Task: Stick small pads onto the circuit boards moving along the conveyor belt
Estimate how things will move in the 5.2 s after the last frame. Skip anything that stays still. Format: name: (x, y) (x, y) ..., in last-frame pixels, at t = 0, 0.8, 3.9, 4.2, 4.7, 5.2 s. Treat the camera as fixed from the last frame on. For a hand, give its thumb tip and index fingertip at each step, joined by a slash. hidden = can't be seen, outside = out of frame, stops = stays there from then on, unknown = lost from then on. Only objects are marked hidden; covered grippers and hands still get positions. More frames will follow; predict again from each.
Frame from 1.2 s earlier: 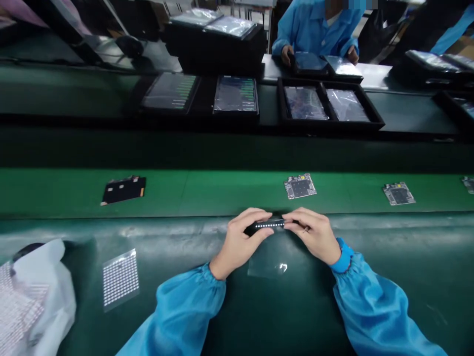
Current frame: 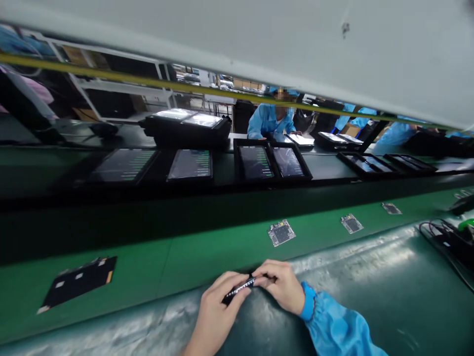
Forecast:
clear backing sheet with a row of small pads: (243, 289) (240, 289) (249, 303) (248, 305) stops
metal tweezers: (267, 278) (264, 281) hidden (301, 233) (221, 241) (251, 223)
circuit board with black back: (78, 283) (78, 283) (78, 283) (78, 283) (78, 283) (224, 234)
right hand: (252, 280)/(250, 281) (249, 282)/(249, 286) (288, 249)/(282, 244) (277, 230)/(274, 232) (213, 259)/(209, 240) (244, 240)/(242, 222)

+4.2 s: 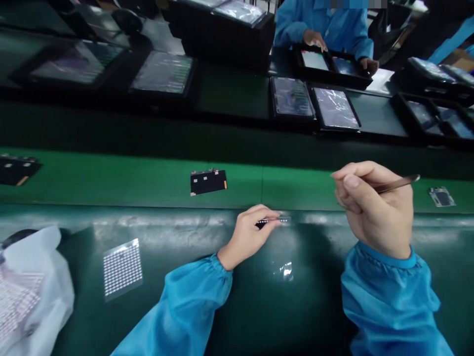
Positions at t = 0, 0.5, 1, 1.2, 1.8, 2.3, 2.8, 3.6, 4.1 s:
metal tweezers: (385, 188) (253, 174) (289, 164) (277, 169) (318, 202) (318, 207) (329, 212) (305, 218) (308, 213)
circuit board with black back: (208, 182) (208, 182) (276, 170) (280, 173) (335, 183) stops
right hand: (344, 176)/(333, 177) (244, 188)/(241, 170) (278, 179)/(278, 159) (274, 183)/(275, 162) (305, 211)/(308, 202) (307, 212)/(305, 209) (305, 212)/(301, 213) (289, 221)/(287, 219) (295, 219)/(294, 217)

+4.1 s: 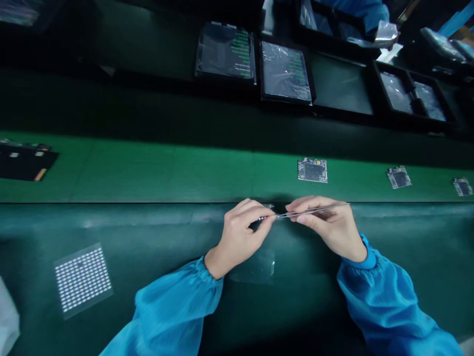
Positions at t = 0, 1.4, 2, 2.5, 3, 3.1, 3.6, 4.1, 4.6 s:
clear backing sheet with a row of small pads: (265, 235) (267, 234) (262, 232) (268, 228) (273, 226) (275, 226) (274, 226) (266, 222) (260, 221)
metal tweezers: (311, 211) (307, 210) (352, 159) (357, 159) (359, 164) (367, 165) (347, 169) (327, 174) (294, 182)
left hand: (273, 214)/(277, 220) (273, 215)/(276, 221) (267, 215)/(270, 220) (273, 215)/(274, 219) (278, 213)/(279, 217) (280, 213)/(279, 216) (280, 213)/(279, 216) (276, 213)/(274, 220) (263, 216)/(268, 224)
right hand: (296, 217)/(294, 214) (293, 216)/(293, 220) (338, 157)/(344, 157) (343, 156)/(349, 159) (348, 164)/(349, 165) (358, 163)/(355, 163) (349, 175)/(338, 164) (340, 166)/(342, 180) (286, 185)/(281, 187)

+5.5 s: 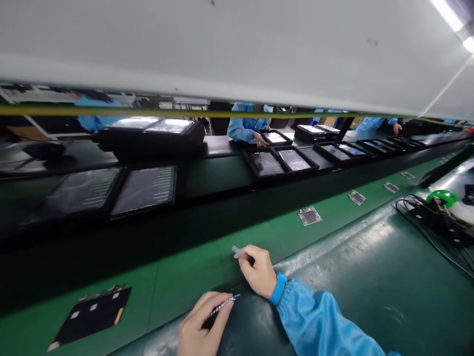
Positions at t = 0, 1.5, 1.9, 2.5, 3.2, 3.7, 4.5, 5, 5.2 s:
clear backing sheet with a row of small pads: (224, 309) hidden hidden (219, 304) (219, 317) stops
metal tweezers: (242, 254) (240, 253) (242, 254) (240, 259) (237, 282) (238, 282) (243, 266) (243, 272) (243, 271)
right hand: (242, 260)/(234, 261) (241, 261)/(233, 262) (241, 262)/(233, 263) (231, 268)/(233, 274) (224, 295)/(229, 293) (226, 293)/(234, 295) (234, 278)/(234, 273) (227, 287)/(233, 287) (227, 288)/(232, 288)

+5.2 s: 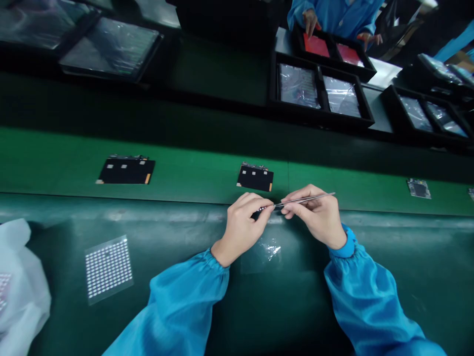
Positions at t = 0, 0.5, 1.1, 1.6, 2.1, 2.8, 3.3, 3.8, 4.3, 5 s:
clear backing sheet with a row of small pads: (267, 222) (269, 225) (265, 239) (211, 287) (211, 280) (228, 264) (273, 239) stops
metal tweezers: (305, 199) (313, 184) (318, 175) (182, 180) (184, 178) (268, 144) (321, 210) (315, 215) (313, 213) (327, 165)
circuit board with black back: (256, 178) (256, 178) (299, 172) (287, 177) stops
circuit board with black back: (127, 171) (127, 171) (127, 171) (127, 171) (146, 178) (229, 173) stops
left hand: (272, 206)/(275, 209) (274, 208)/(277, 211) (272, 220)/(276, 226) (215, 268)/(221, 271) (215, 260)/(220, 265) (235, 238)/(238, 243) (280, 217)/(283, 220) stops
right hand: (285, 204)/(287, 207) (305, 186)/(298, 179) (304, 181)/(302, 157) (185, 185)/(181, 160) (185, 184)/(177, 160) (234, 155)/(230, 172) (301, 216)/(303, 212) (292, 220)/(295, 218) (294, 217)/(294, 221) (310, 167)/(316, 166)

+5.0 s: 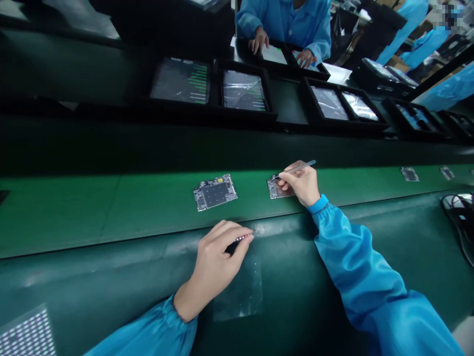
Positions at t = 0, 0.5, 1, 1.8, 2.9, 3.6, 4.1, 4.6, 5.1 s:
metal tweezers: (295, 169) (300, 171) (306, 173) (283, 222) (290, 222) (284, 227) (285, 228) (285, 228) (307, 181)
right hand: (278, 174)/(286, 172) (282, 174)/(289, 174) (288, 176)/(294, 177) (260, 233)/(263, 233) (264, 232)/(268, 235) (260, 240)/(264, 240) (260, 241)/(266, 247) (260, 241)/(266, 247) (284, 186)/(290, 187)

